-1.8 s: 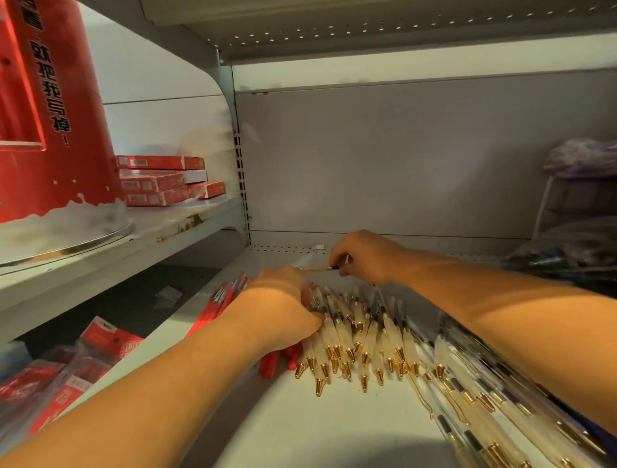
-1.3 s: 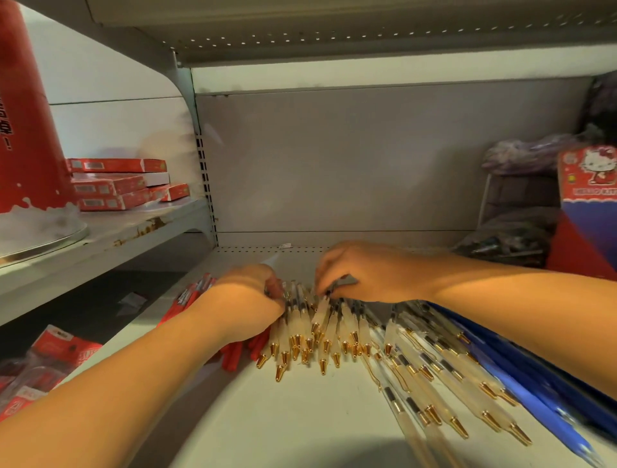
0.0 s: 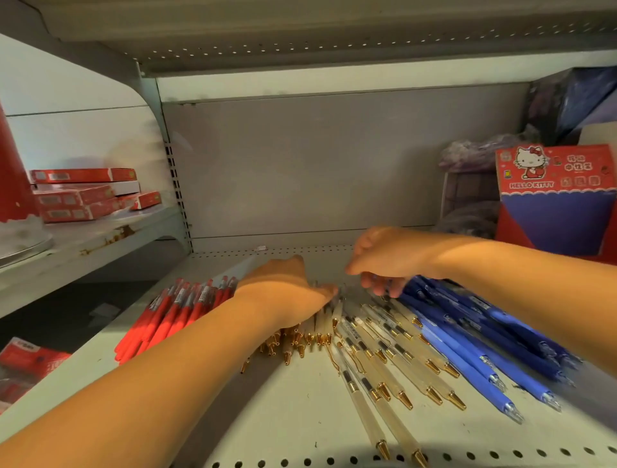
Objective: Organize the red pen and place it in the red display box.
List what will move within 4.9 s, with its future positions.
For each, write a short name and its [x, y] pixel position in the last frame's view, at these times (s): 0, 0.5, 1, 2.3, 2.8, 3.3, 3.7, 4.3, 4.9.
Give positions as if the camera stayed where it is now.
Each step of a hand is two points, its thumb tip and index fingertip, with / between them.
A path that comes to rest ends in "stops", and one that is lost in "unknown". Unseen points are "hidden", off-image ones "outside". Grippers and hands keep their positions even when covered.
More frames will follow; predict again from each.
pile of clear gold-tipped pens: [299, 330] [305, 332] [297, 333] [297, 333] [305, 333] [307, 322] [310, 324] stops
handful of clear gold-tipped pens: [400, 354] [403, 357] [404, 359] [405, 339] [367, 329] [359, 324] [361, 327] [359, 330] [354, 326]
left hand: [336, 284]/[307, 289] [324, 302]/[326, 295] [336, 299]/[340, 310] [331, 310]/[329, 305] [333, 305]/[331, 301] [349, 275]/[332, 252] [358, 271]/[346, 274] [363, 264]/[351, 271] [353, 267]/[343, 279]
right hand: [347, 272]/[356, 277] [361, 333]/[380, 297] [350, 352]/[362, 308] [360, 317]/[370, 292] [333, 299]/[338, 301] [382, 385]/[343, 304] [370, 369]/[354, 315] [361, 379]/[338, 314] [352, 368]/[330, 295]

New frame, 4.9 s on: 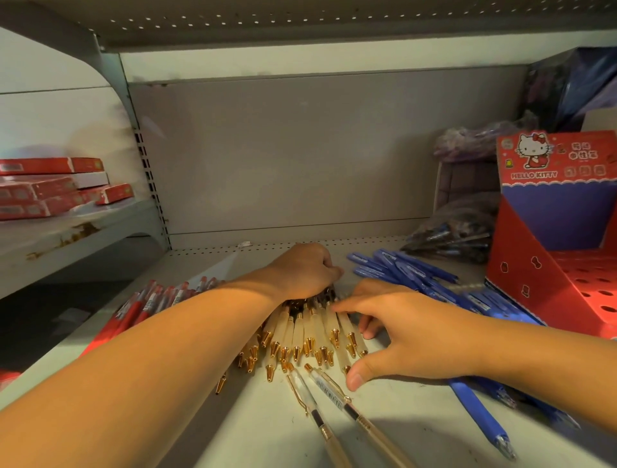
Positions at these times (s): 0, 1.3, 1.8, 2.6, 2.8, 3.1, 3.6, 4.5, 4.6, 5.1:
pile of clear gold-tipped pens: [299, 330] [266, 346] [263, 346] [257, 344] [270, 337] [278, 336] [298, 343] [329, 337] stops
pair of clear gold-tipped pens: [339, 420] [339, 420] [363, 443] [350, 388] [336, 311] [330, 320] hidden hidden hidden hidden
bunch of blue pens: [477, 396] [477, 396] [477, 396] [477, 396] [477, 396] [477, 396] [477, 396] [487, 353] [492, 351] [503, 339]
left hand: [343, 265]/[333, 278] [333, 286]/[331, 283] [313, 300]/[312, 288] [288, 273]/[302, 277] [285, 277]/[299, 273] [299, 270]/[300, 272] [330, 295]/[311, 263] [430, 310]/[419, 291] [445, 323]/[428, 290] [416, 319]/[417, 273]
right hand: [343, 386]/[318, 299] [299, 376]/[346, 360] [329, 448]/[345, 411] [330, 388]/[329, 354] [318, 306]/[323, 289] [302, 285]/[305, 290] [346, 300]/[344, 299] [417, 295]/[433, 300] [414, 309]/[421, 304] [413, 318]/[424, 311]

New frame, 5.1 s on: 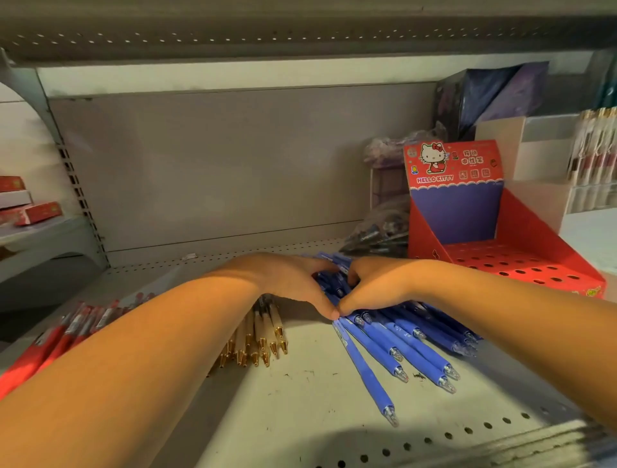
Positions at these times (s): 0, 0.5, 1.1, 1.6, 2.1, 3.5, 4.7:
bunch of blue pens: [381, 323] [386, 316] [376, 311] [370, 323] [336, 325] [295, 316] [288, 329]
left hand: [340, 314]/[345, 272] [332, 298]/[348, 279] [320, 286]/[328, 265] [293, 306]/[296, 301] [285, 278]/[282, 295] [302, 290]/[293, 293] [284, 293]/[281, 290]
right hand: [335, 313]/[348, 307] [345, 305]/[356, 299] [345, 286]/[343, 284] [332, 315]/[343, 299] [294, 290]/[304, 290] [308, 256]/[305, 269] [301, 313]/[299, 308]

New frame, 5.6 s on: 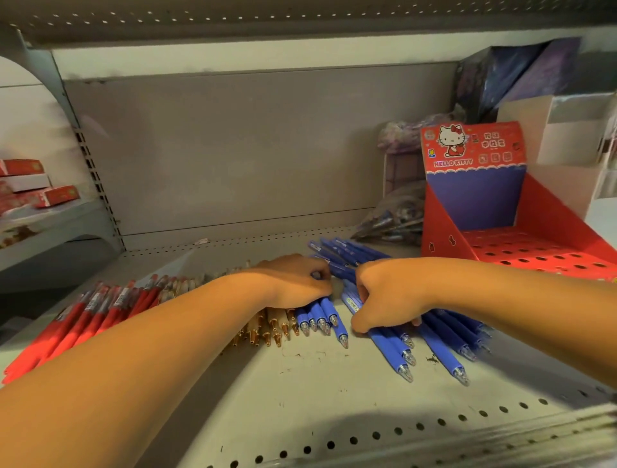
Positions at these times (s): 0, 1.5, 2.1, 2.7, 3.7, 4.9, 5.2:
bunch of blue pens: [320, 314] [339, 305] [330, 305] [324, 304] [325, 300] [335, 301] [335, 302]
left hand: [334, 285]/[329, 290] [344, 280]/[329, 260] [299, 248]/[309, 261] [304, 269]/[299, 279] [294, 271]/[288, 280] [331, 281]/[319, 279] [331, 280]/[319, 281]
right hand: [355, 329]/[371, 309] [336, 278]/[338, 278] [297, 285]/[317, 297] [305, 266]/[308, 266] [306, 265]/[314, 269] [343, 262]/[357, 251] [359, 256]/[366, 263]

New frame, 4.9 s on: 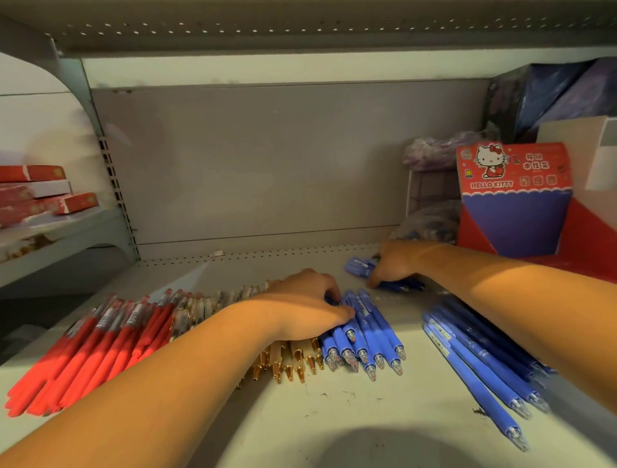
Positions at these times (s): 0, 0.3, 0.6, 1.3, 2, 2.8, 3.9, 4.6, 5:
bunch of blue pens: [362, 330] [361, 331] [361, 332] [375, 341] [373, 345] [394, 340] [402, 336] [364, 328] [363, 338]
handful of blue pens: [484, 362] [484, 362] [484, 362] [484, 362] [478, 356] [403, 313] hidden hidden hidden
left hand: [358, 308]/[343, 304] [358, 307]/[343, 306] [358, 302]/[352, 284] [404, 305]/[392, 316] [387, 317]/[383, 321] [435, 322]/[389, 266] [409, 317]/[376, 287] [352, 268]/[349, 279] [373, 278]/[353, 288]
right hand: [366, 285]/[380, 273] [384, 279]/[391, 286] [380, 292]/[389, 302] [420, 298]/[426, 311] [436, 333]/[439, 328] [382, 277]/[385, 299] [382, 297]/[383, 304] [395, 391]/[370, 299] [372, 385]/[362, 283]

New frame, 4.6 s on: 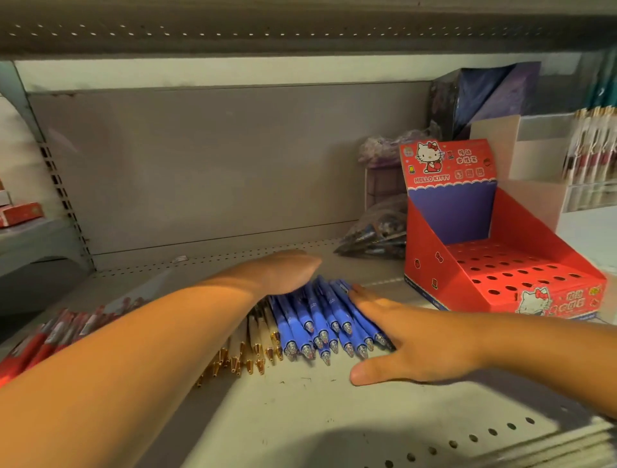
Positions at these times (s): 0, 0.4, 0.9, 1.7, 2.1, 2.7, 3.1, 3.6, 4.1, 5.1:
pile of clear gold-tipped pens: [246, 340] [246, 340] [246, 340] [246, 340] [205, 348] [246, 330] stops
bunch of blue pens: [323, 318] [323, 328] [321, 332] [301, 319] [316, 292] [316, 292] hidden hidden hidden hidden
bunch of red pens: [53, 338] [53, 338] [53, 338] [53, 338] [53, 338] [49, 375] [42, 380] [53, 380] [42, 385] outside
red pen: hidden hidden hidden hidden hidden hidden hidden hidden [100, 361] [108, 329]
left hand: [311, 263]/[309, 274] [330, 271]/[314, 283] [332, 262]/[330, 279] [234, 258]/[232, 261] [242, 281]/[242, 293] [59, 312]/[53, 319] [87, 341]/[46, 360] [79, 343]/[57, 359] [63, 355]/[40, 366] [29, 360]/[26, 353]
right hand: [346, 372]/[321, 289] [326, 369]/[317, 276] [317, 352]/[315, 273] [278, 359]/[279, 302] [220, 382]/[222, 323] [112, 335]/[138, 326] [119, 289]/[138, 298] [77, 331]/[77, 320] [77, 342]/[96, 329] [84, 289]/[86, 284]

